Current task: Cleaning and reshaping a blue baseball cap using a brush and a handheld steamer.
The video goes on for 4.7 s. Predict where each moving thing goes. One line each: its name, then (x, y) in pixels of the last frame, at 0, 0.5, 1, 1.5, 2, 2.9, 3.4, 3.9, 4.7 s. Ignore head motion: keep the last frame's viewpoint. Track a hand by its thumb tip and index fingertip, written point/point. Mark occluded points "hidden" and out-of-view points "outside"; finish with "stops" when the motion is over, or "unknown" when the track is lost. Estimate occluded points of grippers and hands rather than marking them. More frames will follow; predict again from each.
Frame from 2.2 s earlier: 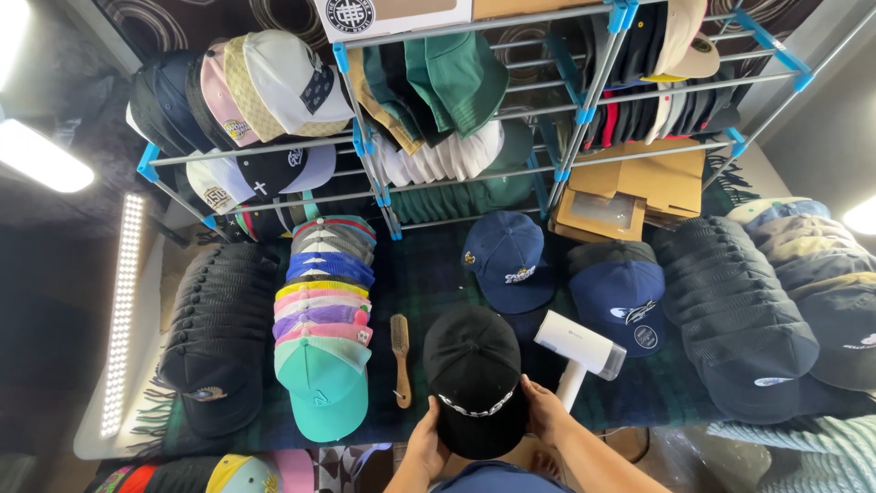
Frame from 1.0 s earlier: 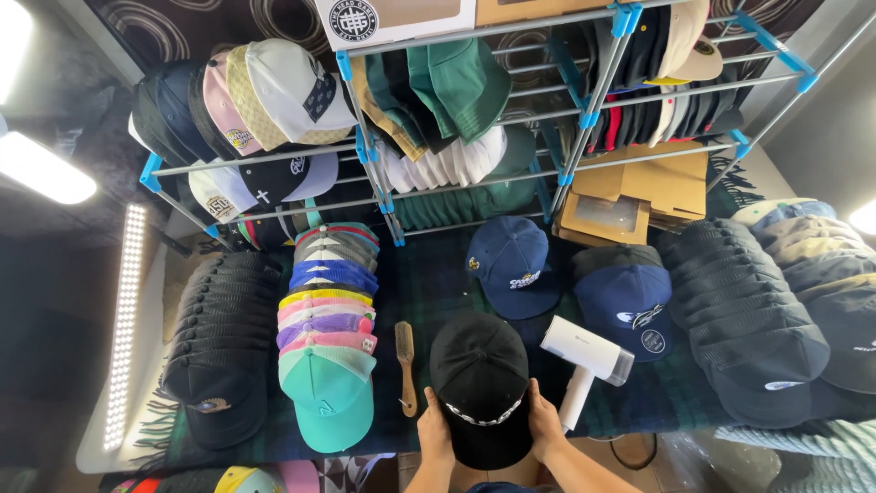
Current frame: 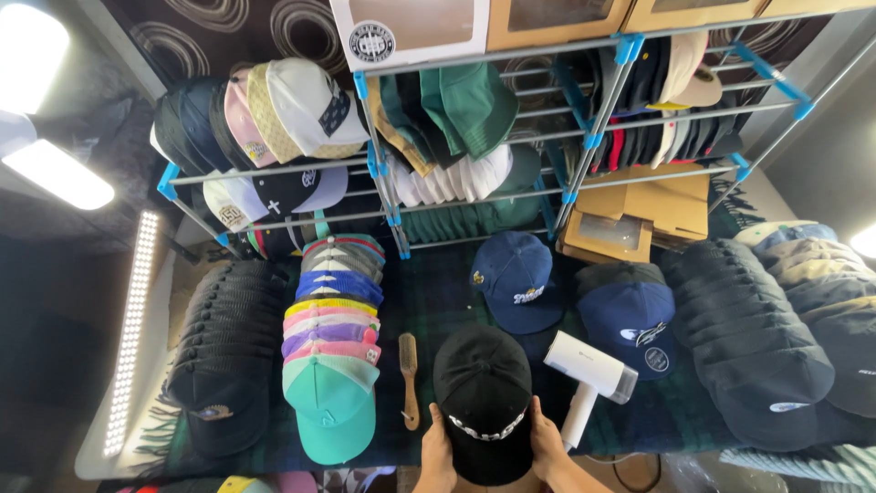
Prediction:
left hand: (433, 402)/(459, 415) (444, 423)/(465, 435) (459, 441)/(476, 451) (439, 359)/(438, 341) (437, 360)/(438, 340) (424, 362)/(430, 344) (448, 334)/(467, 326) (438, 412)/(437, 398) (457, 442)/(457, 438)
right hand: (536, 395)/(517, 411) (535, 417)/(513, 421) (529, 438)/(521, 440) (515, 353)/(511, 332) (518, 358)/(513, 335) (532, 337)/(518, 318) (498, 337)/(487, 331) (538, 402)/(529, 389) (533, 440)/(524, 423)

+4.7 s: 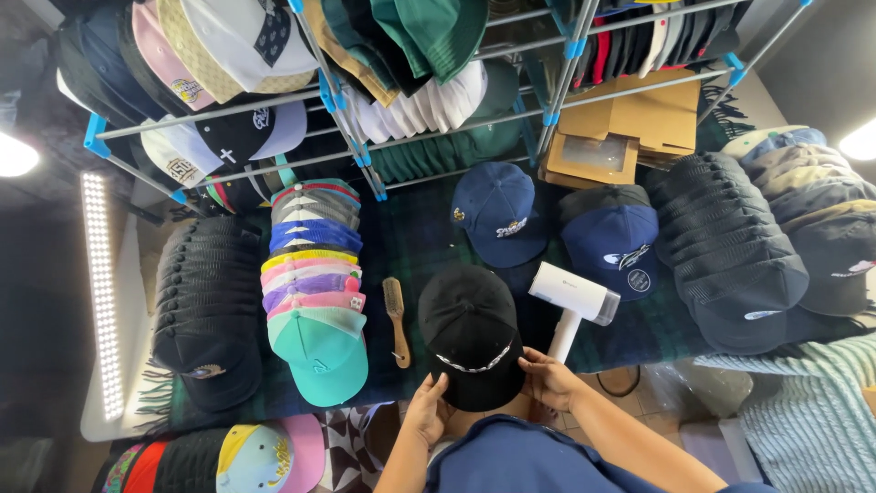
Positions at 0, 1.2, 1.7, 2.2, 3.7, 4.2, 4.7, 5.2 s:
black cap with white 'range' lettering: (469, 333) (468, 251) (539, 276) (654, 337) (537, 281) (507, 267) (644, 161) outside
left hand: (446, 374)/(446, 369) (434, 308)/(440, 298) (451, 297)/(452, 278) (585, 291)/(584, 276) (482, 317)/(477, 304) (443, 282)/(452, 261) (555, 207)/(559, 185) (540, 203)/(541, 195)
right hand: (519, 364)/(510, 350) (554, 279)/(534, 261) (636, 201)/(616, 164) (728, 260)/(679, 231) (613, 248)/(574, 252) (597, 253)/(557, 260) (697, 203)/(703, 192) outside

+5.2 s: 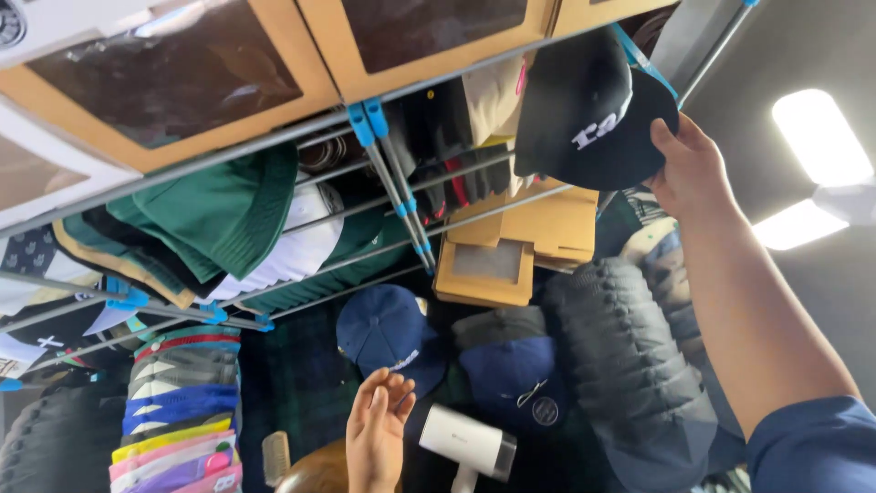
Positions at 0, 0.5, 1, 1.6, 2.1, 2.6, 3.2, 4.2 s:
black cap with white 'range' lettering: (591, 110) (538, 92) (534, 94) (530, 96) (530, 96) (530, 96) hidden hidden
blue Cayler & Sons baseball cap: (389, 336) (389, 336) (389, 336) (389, 336) (384, 330) (364, 324) (307, 435) outside
left hand: (382, 388)/(388, 370) (514, 171)/(510, 137) (504, 110)/(491, 59) (396, 318)/(382, 297) (383, 352)/(358, 348) (362, 361)/(338, 336) (263, 489)/(252, 452) outside
right hand: (658, 122)/(654, 108) (572, 55)/(582, 42) (560, 75)/(562, 60) (563, 197)/(554, 186) (421, 318)/(434, 312) (399, 316)/(416, 311) (369, 421)/(370, 392) outside/(392, 484)

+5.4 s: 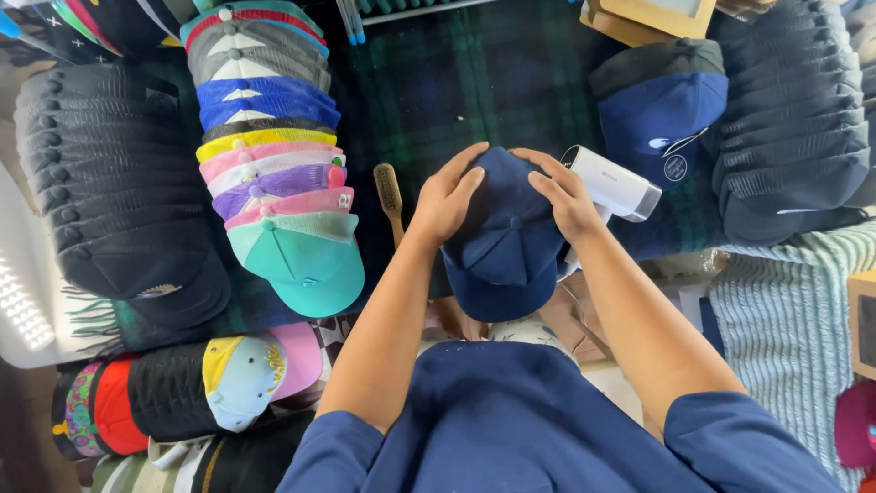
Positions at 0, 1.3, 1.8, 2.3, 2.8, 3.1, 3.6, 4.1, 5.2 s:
left hand: (476, 169)/(485, 143) (453, 167)/(488, 159) (434, 232)/(438, 211) (453, 268)/(465, 269) (454, 277)/(463, 276) (453, 286)/(468, 284) (447, 276)/(462, 272) (439, 258)/(465, 269) (443, 271)/(469, 275)
right hand: (528, 176)/(513, 154) (545, 158)/(503, 157) (558, 223)/(545, 210) (538, 264)/(532, 251) (538, 266)/(531, 262) (552, 274)/(534, 274) (568, 256)/(547, 260) (551, 235)/(530, 245) (558, 241)/(535, 255)

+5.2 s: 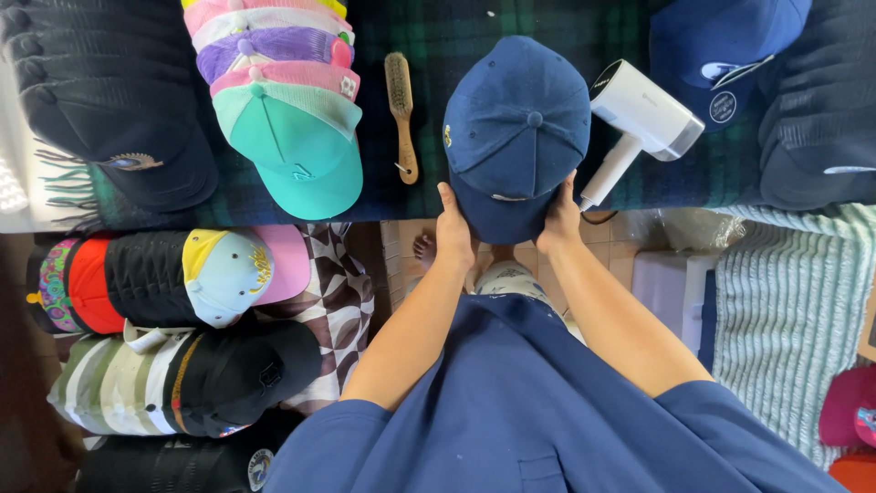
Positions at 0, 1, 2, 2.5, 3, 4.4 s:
wooden brush: (401, 116) (401, 116) (401, 116) (397, 101) (407, 90) (508, 139)
left hand: (443, 181)/(470, 195) (439, 148)/(445, 157) (495, 39)/(490, 51) (417, 139)/(395, 123) (414, 167)/(393, 122) (454, 191)/(462, 152)
right hand: (572, 165)/(544, 181) (582, 127)/(574, 132) (532, 48)/(516, 41) (586, 33)/(563, 21) (559, 53)/(548, 26) (553, 91)/(547, 62)

